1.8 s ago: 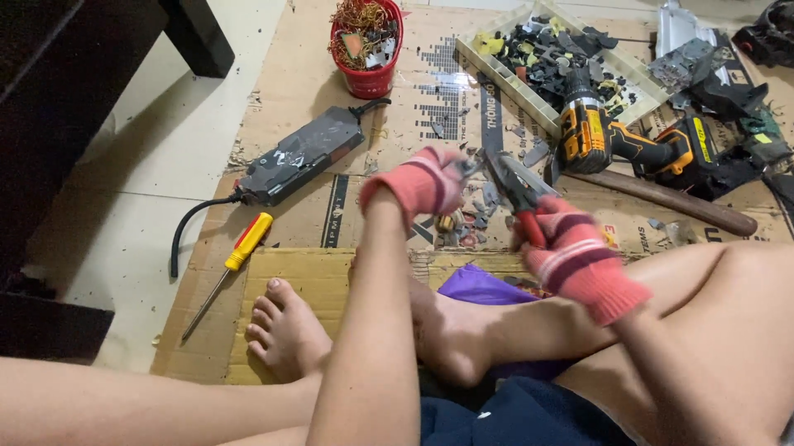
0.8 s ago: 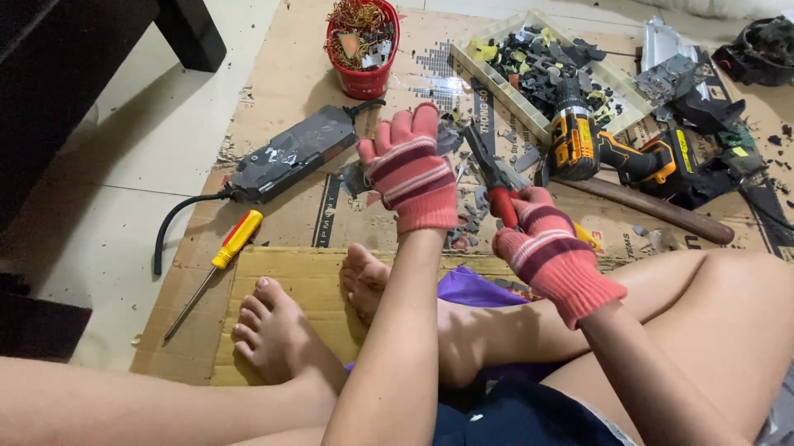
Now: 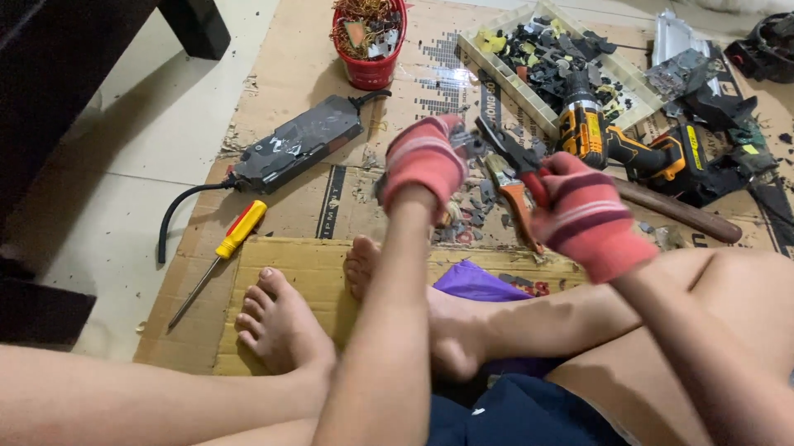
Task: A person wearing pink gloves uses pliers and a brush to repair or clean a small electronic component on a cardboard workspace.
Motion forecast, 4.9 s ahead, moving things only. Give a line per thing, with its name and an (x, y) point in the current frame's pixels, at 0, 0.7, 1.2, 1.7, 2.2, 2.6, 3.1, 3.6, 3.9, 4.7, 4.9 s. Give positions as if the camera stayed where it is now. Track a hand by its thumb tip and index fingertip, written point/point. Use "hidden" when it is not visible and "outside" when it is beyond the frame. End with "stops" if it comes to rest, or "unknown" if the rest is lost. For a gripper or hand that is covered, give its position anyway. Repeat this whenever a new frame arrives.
red and black pliers: (524, 167) (536, 209) (528, 171) (517, 201) (541, 192) (538, 179) (532, 173) (545, 188) (574, 174) (523, 203) (541, 205)
long gray electronic component: (434, 159) (441, 175) (461, 146) (473, 148) (447, 147) (441, 144) (433, 156) (432, 183) (500, 174) (434, 173) (428, 184)
left hand: (459, 165)/(460, 138) (500, 177)/(511, 162) (479, 167)/(479, 151) (487, 162)/(482, 127) (470, 159)/(484, 133) (484, 149)/(489, 116) (485, 159)/(495, 125) (490, 191)/(511, 165) (494, 192)/(524, 173) (494, 177)/(497, 157) (484, 162)/(485, 144)
right hand: (539, 210)/(533, 190) (535, 248)/(529, 260) (548, 222)/(547, 209) (523, 274)/(526, 252) (540, 258)/(526, 242) (540, 243)/(542, 194) (533, 224)/(553, 195) (556, 211)/(573, 195) (609, 182)/(603, 184) (514, 242)/(519, 231) (561, 249)/(572, 235)

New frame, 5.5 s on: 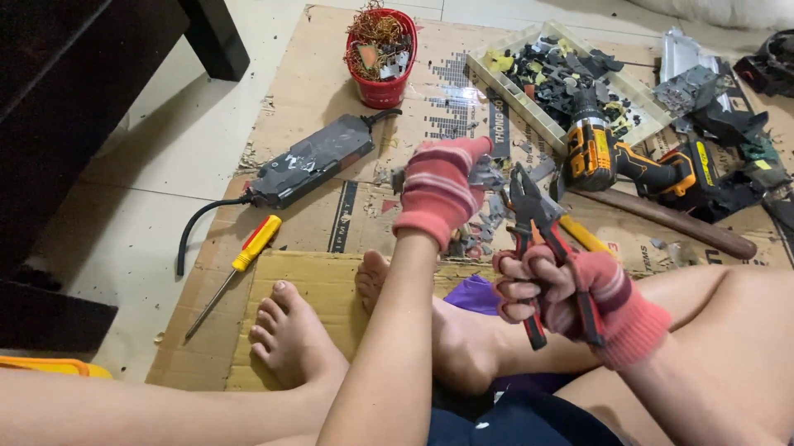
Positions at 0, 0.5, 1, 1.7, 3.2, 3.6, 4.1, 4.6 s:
red and black pliers: (540, 235) (659, 171) (566, 216) (556, 221) (552, 252) (553, 241) (551, 234) (566, 240)
long gray electronic component: (447, 176) (441, 170) (490, 186) (502, 198) (445, 207) (452, 179) (475, 158) (475, 158)
small copper wire coil piece: hidden hidden hidden hidden hidden hidden (533, 163) (542, 181)
left hand: (477, 188)/(494, 154) (463, 186)/(474, 143) (476, 207)/(512, 181) (468, 215)/(509, 183) (491, 225)/(491, 182) (467, 210)/(460, 161) (543, 171)/(549, 164) (538, 191)/(546, 186)
right hand: (555, 301)/(569, 277) (625, 231)/(632, 219) (581, 272)/(585, 218) (584, 270)/(570, 240) (561, 282)/(541, 283) (519, 258)/(525, 267) (559, 233)/(508, 245) (579, 245)/(496, 230)

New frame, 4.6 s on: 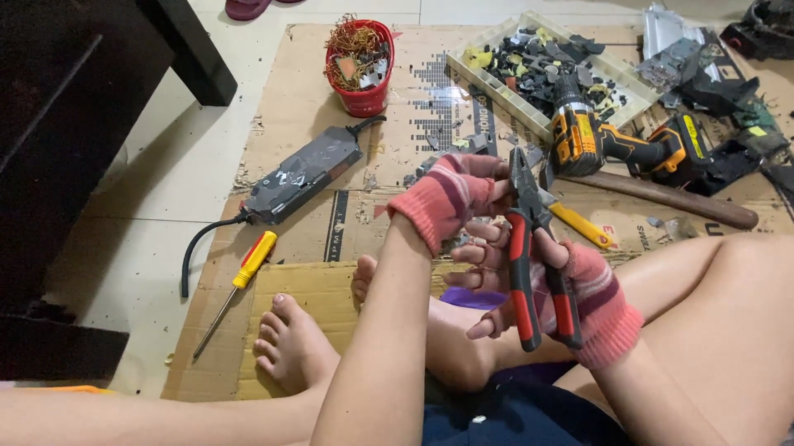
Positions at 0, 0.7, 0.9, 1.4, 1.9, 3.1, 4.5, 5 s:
red and black pliers: (530, 229) (516, 228) (526, 222) (526, 175) stops
small copper wire coil piece: (511, 173) (504, 179) (473, 169) (492, 149) (511, 154) (499, 197) (500, 202) (493, 203)
left hand: (513, 183)/(520, 178) (503, 183)/(508, 178) (473, 165)/(475, 158) (498, 145)/(493, 128) (507, 153)/(514, 148) (497, 185)/(493, 186) (500, 199)/(486, 190) (507, 209)/(493, 197)
right hand: (545, 233)/(467, 226) (523, 242)/(474, 241) (539, 244)/(498, 230) (542, 118)/(525, 135) (512, 143)/(523, 153) (510, 186)/(514, 188) (509, 213)/(502, 208) (500, 208)/(492, 202)

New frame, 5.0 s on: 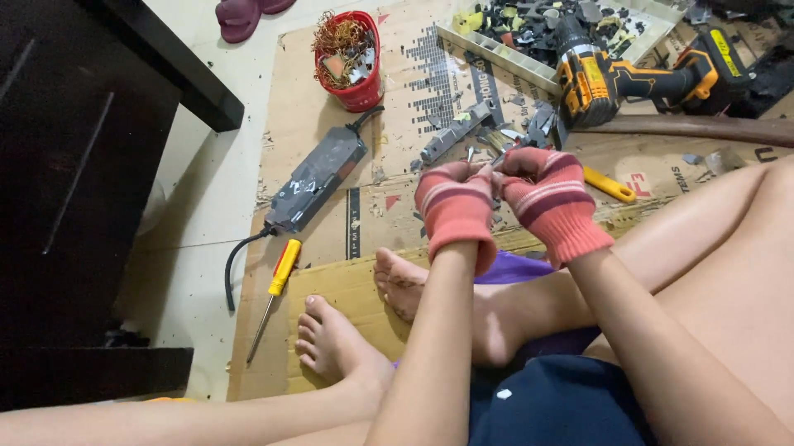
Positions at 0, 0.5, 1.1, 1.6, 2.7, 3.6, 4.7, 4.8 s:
small copper wire coil piece: (494, 172) (487, 168) (501, 184) (495, 172) (487, 181) (471, 182) (475, 174) (471, 175)
left hand: (509, 176)/(495, 166) (499, 177)/(487, 167) (528, 192)/(524, 178) (509, 174)/(504, 162) (487, 182)/(488, 170) (466, 176)/(473, 178) (482, 164)/(478, 165) (478, 168)/(478, 169)
right hand: (501, 176)/(492, 172) (485, 166)/(489, 159) (508, 191)/(503, 187) (498, 181)/(498, 190) (491, 185)/(483, 189) (471, 190)/(471, 188) (468, 182)/(476, 192) (464, 181)/(474, 183)

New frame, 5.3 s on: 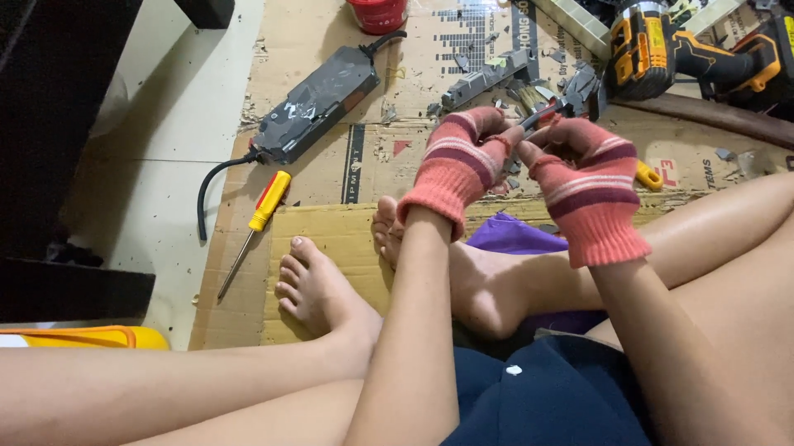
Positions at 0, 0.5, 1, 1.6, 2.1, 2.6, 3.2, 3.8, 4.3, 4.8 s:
small copper wire coil piece: (520, 140) (523, 143) (522, 138) (529, 137) (529, 142) (537, 146) (530, 149) (551, 137) (562, 146) (553, 144)
left hand: (525, 132)/(525, 133) (511, 144)/(517, 145) (519, 136)/(519, 133) (525, 141)/(528, 137) (520, 148)/(525, 147) (528, 147)/(528, 148) (524, 154)/(531, 151) (545, 147)/(540, 162) (557, 158)/(558, 154) (542, 157)/(545, 156)
right hand: (514, 139)/(521, 133) (512, 150)/(524, 158) (528, 140)/(526, 137) (535, 142)/(540, 147) (528, 157)/(527, 161) (535, 146)/(533, 159) (537, 141)/(538, 148) (559, 125)/(557, 140) (570, 124)/(572, 142) (559, 125)/(558, 147)

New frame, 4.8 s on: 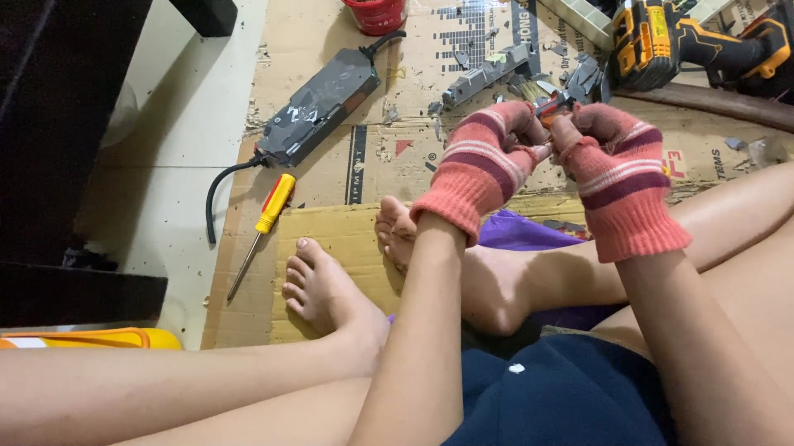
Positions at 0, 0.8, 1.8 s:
small copper wire coil piece: (550, 138) (561, 137) (568, 118)
left hand: (539, 152)/(542, 150) (550, 134)/(542, 128) (551, 120)/(552, 144)
right hand: (555, 118)/(555, 141) (578, 112)/(574, 141) (578, 118)/(577, 132)

